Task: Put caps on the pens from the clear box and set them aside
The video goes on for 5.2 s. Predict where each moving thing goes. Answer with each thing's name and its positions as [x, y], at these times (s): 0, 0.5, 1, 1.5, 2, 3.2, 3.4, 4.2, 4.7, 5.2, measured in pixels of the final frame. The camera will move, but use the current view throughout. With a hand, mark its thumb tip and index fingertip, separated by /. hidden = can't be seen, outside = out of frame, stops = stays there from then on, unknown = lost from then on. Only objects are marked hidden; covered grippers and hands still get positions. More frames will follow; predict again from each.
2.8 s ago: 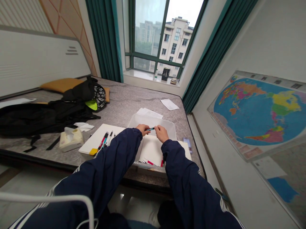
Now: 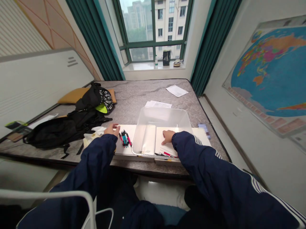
red pen barrel: [167, 154] [167, 154] [167, 154] [167, 154] [167, 154] [170, 154] [169, 147] [165, 120] [160, 117] [159, 119]
left hand: [121, 127]/[119, 125] [169, 112]/[170, 112] [160, 116]/[164, 115] [162, 118]/[164, 117] [163, 121]/[163, 122] [163, 123]/[163, 124] [163, 123]/[163, 124] [163, 122]/[166, 119] [158, 121]/[161, 118] [158, 123]/[161, 120]
right hand: [163, 145]/[164, 136] [162, 144]/[164, 135] [152, 149]/[153, 148] [158, 155]/[156, 153] [159, 157]/[155, 154] [170, 160]/[166, 153] [170, 156]/[165, 149] [162, 120]/[163, 121] [152, 142]/[152, 143] [151, 157]/[146, 158]

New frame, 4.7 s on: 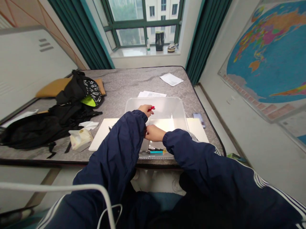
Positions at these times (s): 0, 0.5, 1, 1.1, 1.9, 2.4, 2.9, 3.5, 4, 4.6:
left hand: [151, 113]/[154, 109] [151, 115]/[154, 112] [150, 115]/[154, 113] [150, 115]/[154, 113] [153, 107]/[152, 109] [158, 111]/[159, 109] [159, 112]/[159, 112] [158, 110]/[159, 109] [154, 107]/[155, 106] [154, 109]/[155, 108]
right hand: [145, 136]/[145, 137] [145, 151]/[139, 152] [145, 150]/[142, 150] [146, 150]/[142, 150] [155, 110]/[153, 110] [163, 102]/[164, 102] [158, 103]/[158, 103] [163, 101]/[160, 102] [147, 150]/[143, 147] [147, 147]/[146, 146]

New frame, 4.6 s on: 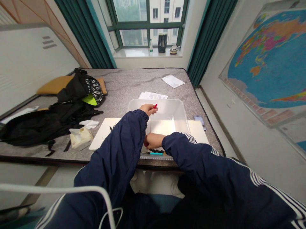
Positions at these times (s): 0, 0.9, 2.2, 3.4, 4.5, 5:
red pen barrel: [155, 106] [156, 110] [156, 111] [157, 112] stops
pink-red pen: [175, 148] [175, 148] [175, 148] [175, 148] [160, 141] [161, 144]
left hand: [157, 110]/[157, 110] [158, 114]/[158, 114] [157, 115]/[157, 112] [157, 116]/[158, 113] stops
right hand: [148, 148]/[147, 147] [161, 110]/[157, 108] [158, 152]/[155, 149] unknown

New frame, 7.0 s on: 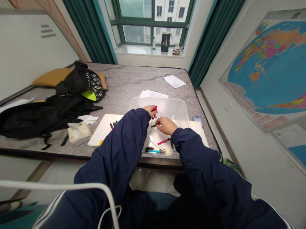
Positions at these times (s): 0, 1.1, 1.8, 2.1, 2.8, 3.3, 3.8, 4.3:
black pen grip piece: [154, 125] [157, 108] [158, 109] [159, 111] [159, 112] [159, 111] [158, 111] [157, 109]
right hand: [158, 125]/[156, 125] [153, 123]/[158, 123] [165, 150]/[162, 146] [163, 144]/[158, 137] [163, 152]/[159, 151] [165, 152]/[159, 151] [162, 149]/[159, 148] [153, 123]/[154, 123]

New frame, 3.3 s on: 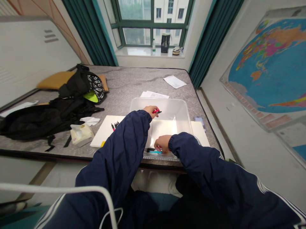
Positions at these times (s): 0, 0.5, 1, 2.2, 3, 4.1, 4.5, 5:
right hand: [166, 153]/[161, 152] [163, 150]/[160, 149] [154, 124]/[155, 124] [168, 145]/[163, 143] [168, 147]/[163, 140] [159, 116]/[157, 114] [162, 110]/[161, 109] [160, 113]/[159, 111]

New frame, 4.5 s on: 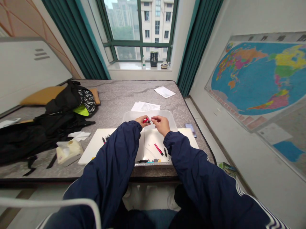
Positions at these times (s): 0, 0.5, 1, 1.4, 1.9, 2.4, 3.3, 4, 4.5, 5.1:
black pen grip piece: [148, 122] [149, 121] [147, 119] [147, 117] [146, 115] [145, 115] [146, 119] [149, 121] stops
thin pen refill: [151, 152] [151, 152] [151, 152] [151, 152] [151, 152] [147, 153] [153, 119] stops
left hand: [151, 125]/[149, 122] [151, 126]/[149, 122] [148, 122]/[148, 119] [147, 121]/[149, 115] [147, 119]/[147, 115] [146, 119]/[146, 115] [147, 122]/[145, 119] [151, 125]/[149, 121] stops
right hand: [152, 120]/[151, 119] [151, 123]/[150, 121] [146, 135]/[151, 137] [153, 155]/[154, 153] [148, 136]/[148, 137] [148, 152]/[148, 150] [153, 121]/[154, 120] [151, 117]/[153, 118] [153, 116]/[154, 115] [155, 115]/[154, 116]

